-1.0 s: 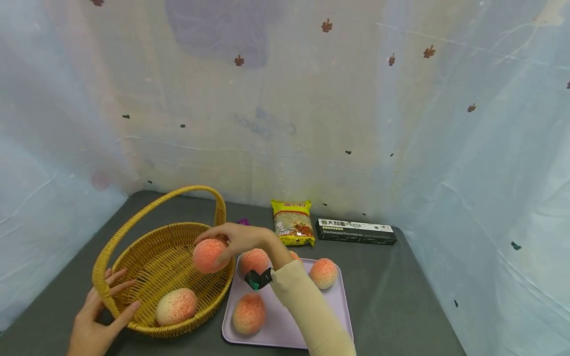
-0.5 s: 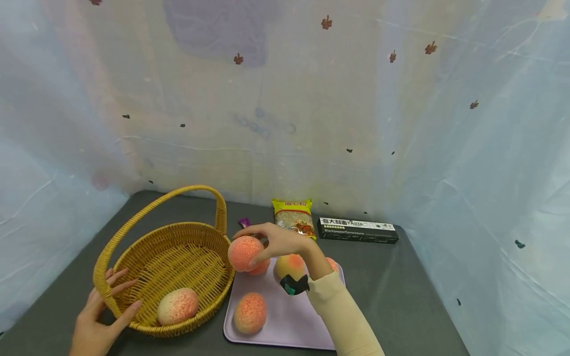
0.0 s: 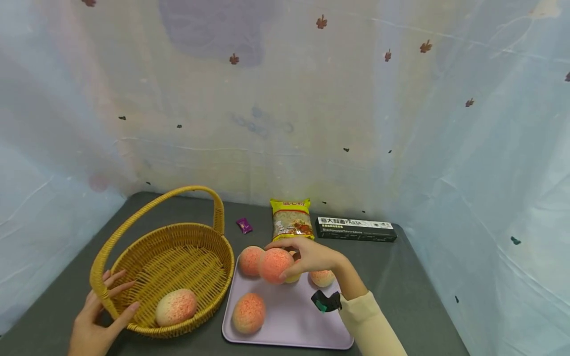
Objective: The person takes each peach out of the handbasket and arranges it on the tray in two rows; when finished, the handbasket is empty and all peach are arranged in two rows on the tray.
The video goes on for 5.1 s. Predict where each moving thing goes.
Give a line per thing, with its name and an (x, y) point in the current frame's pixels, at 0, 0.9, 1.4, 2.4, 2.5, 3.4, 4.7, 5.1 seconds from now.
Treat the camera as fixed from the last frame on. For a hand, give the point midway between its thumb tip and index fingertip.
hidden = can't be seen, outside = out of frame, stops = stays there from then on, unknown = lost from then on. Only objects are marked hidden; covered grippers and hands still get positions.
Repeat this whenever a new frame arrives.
pink speckled peach: (276, 265) (289, 300) (288, 309) (288, 315) (294, 308) stops
right hand: (268, 265) (286, 303) (284, 313) (283, 313) (281, 309) (231, 267) (159, 287) (158, 296)

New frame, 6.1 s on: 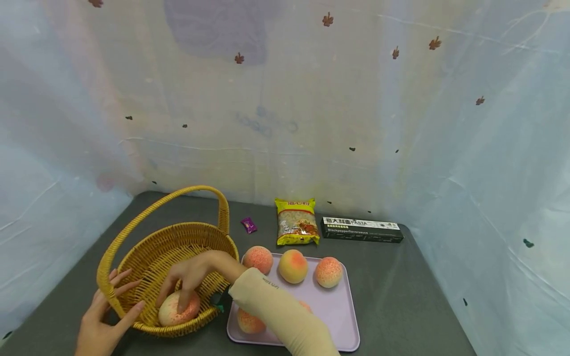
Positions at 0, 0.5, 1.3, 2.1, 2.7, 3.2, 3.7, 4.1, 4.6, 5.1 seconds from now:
pink and cream speckled peach: (179, 309) (179, 308) (179, 310) (178, 307) (184, 292) (206, 278) (227, 272) (247, 270) (265, 271) (280, 276)
right hand: (162, 310) (162, 313) (169, 311) (165, 310) (168, 294) (193, 277) (215, 269) (236, 269) (256, 270) (272, 275)

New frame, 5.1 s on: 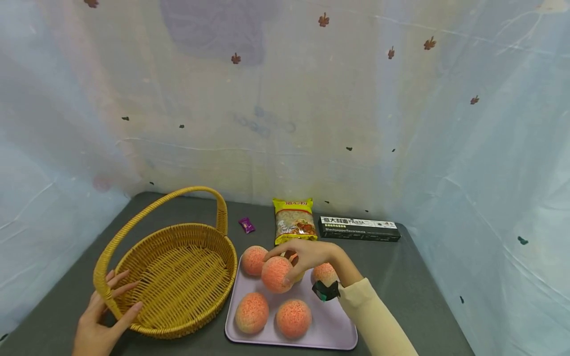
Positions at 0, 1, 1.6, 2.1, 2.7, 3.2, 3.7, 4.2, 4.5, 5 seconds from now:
pink and cream speckled peach: (278, 275) (299, 278) (312, 280) (323, 286) (334, 297) (335, 313) (334, 321) stops
right hand: (270, 274) (291, 276) (305, 277) (317, 284) (327, 295) (329, 312) (328, 320) (326, 321) stops

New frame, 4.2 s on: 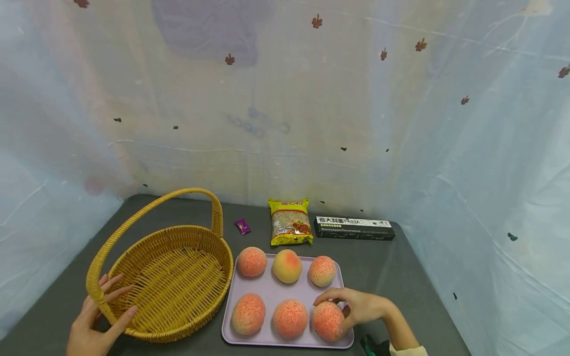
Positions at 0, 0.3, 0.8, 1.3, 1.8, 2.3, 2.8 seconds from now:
right hand: (322, 321) (321, 321) (320, 320) (322, 318) (322, 316) (327, 301) (330, 270)

